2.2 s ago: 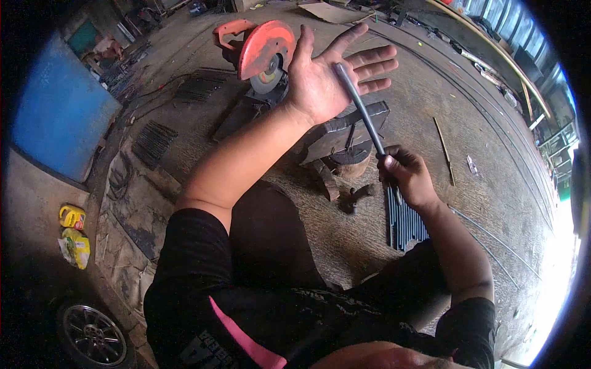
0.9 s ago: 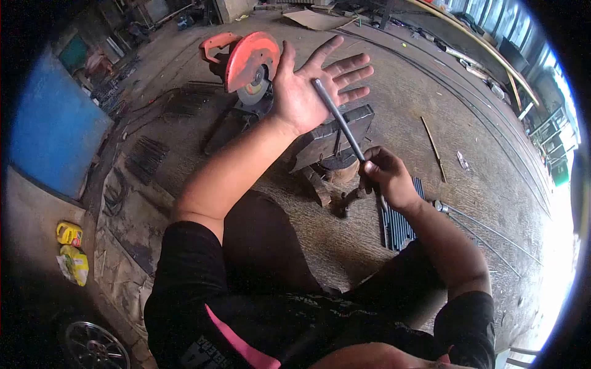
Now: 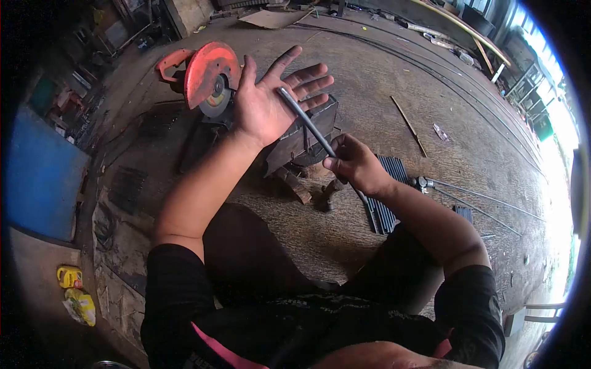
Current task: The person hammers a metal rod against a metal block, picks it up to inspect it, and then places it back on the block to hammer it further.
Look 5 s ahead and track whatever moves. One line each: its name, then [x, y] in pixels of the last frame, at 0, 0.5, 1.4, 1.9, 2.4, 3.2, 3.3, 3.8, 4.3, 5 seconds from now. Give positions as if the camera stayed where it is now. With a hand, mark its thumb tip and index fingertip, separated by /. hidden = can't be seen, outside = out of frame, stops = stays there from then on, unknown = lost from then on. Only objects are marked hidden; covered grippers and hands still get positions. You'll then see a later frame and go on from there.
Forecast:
short steel rod: [326, 146] [324, 146] [322, 149] [325, 153] [339, 144] [293, 132] [297, 131] [301, 127] [335, 141] [325, 146]
left hand: [245, 55]/[302, 50] [246, 57]/[308, 54] [247, 59]/[310, 53] [248, 60]/[308, 55] [323, 102]/[344, 110] [267, 87]/[276, 93] [275, 87]/[284, 93] [263, 89]/[271, 97] [336, 137]/[339, 144] [330, 128]/[333, 140]
right hand: [329, 154]/[331, 151] [330, 153]/[332, 158] [330, 154]/[328, 164] [324, 163]/[328, 158] [337, 145]/[333, 143] [310, 174]/[310, 167] [313, 177]/[312, 169] [328, 157]/[319, 154] [372, 113]/[353, 134] [375, 105]/[356, 109]

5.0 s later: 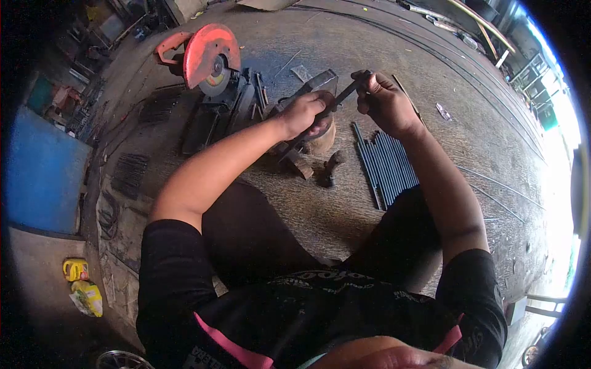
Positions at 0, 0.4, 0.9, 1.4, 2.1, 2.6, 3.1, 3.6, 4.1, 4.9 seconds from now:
short steel rod: [323, 114] [309, 112] [281, 104] [271, 104] [269, 101] [279, 102] [282, 100] stops
wooden-handled hammer: [331, 165] [331, 165] [336, 171] [345, 182] [324, 186] [351, 156] [366, 85] [354, 94] [353, 99] [346, 61]
left hand: [328, 97]/[332, 109] [328, 95]/[326, 107] [297, 97]/[286, 103] [287, 95]/[278, 99] [280, 93]/[274, 99] [293, 92]/[285, 94] [299, 91]/[292, 95] [298, 89]/[291, 95] [301, 92]/[294, 97] [302, 90]/[295, 94]
right hand: [372, 73]/[354, 78] [353, 95]/[352, 101] [327, 165]/[337, 163] [348, 196]/[351, 187] [318, 191]/[326, 190] [337, 167]/[344, 162] [342, 52]/[345, 61] [325, 58]/[334, 75] [321, 64]/[331, 82] [331, 17]/[328, 33]

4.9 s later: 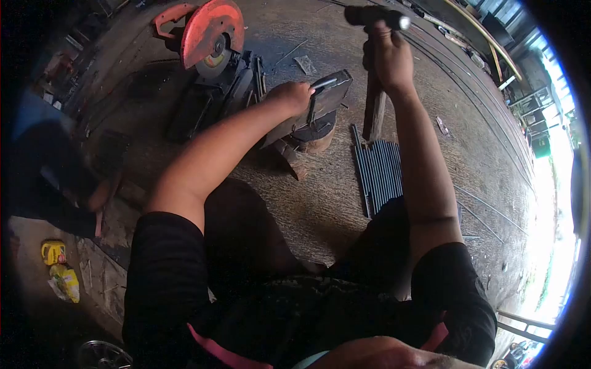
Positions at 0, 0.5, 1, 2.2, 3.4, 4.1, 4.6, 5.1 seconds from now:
wooden-handled hammer: [379, 72] [382, 82] [376, 102] [382, 68] [385, 65] [371, 83] [372, 114] [368, 111]
right hand: [377, 21]/[365, 36] [378, 33]/[370, 52] [355, 56]/[361, 78] [380, 19]/[373, 36] [385, 19]/[376, 35] [359, 41]/[363, 57] [349, 71]/[354, 94] [344, 67]/[352, 85]

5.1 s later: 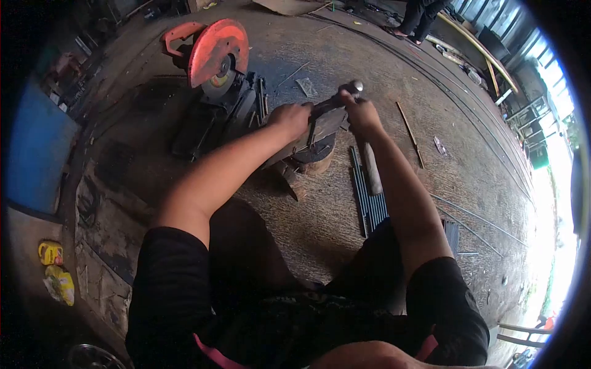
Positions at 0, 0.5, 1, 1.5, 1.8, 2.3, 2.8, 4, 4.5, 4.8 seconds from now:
wooden-handled hammer: [365, 135] [369, 112] [380, 98] [382, 98] [369, 135] [367, 134] [364, 126] [365, 133] [376, 100] [374, 124]
right hand: [343, 92]/[350, 109] [354, 69]/[358, 82] [383, 49]/[373, 63] [388, 48]/[376, 64] [349, 87]/[356, 103] [343, 89]/[351, 102] [342, 85]/[353, 99] [343, 92]/[353, 106] [367, 62]/[372, 80] [354, 81]/[359, 102]

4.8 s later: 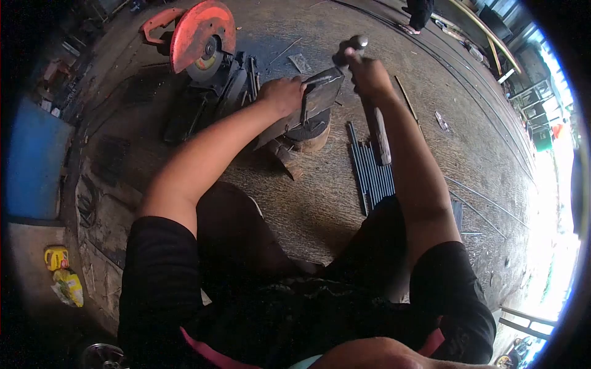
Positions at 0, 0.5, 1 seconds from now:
wooden-handled hammer: [369, 97] [365, 106] [361, 108]
right hand: [344, 52]/[352, 74] [336, 60]/[344, 82] [335, 64]/[344, 77]

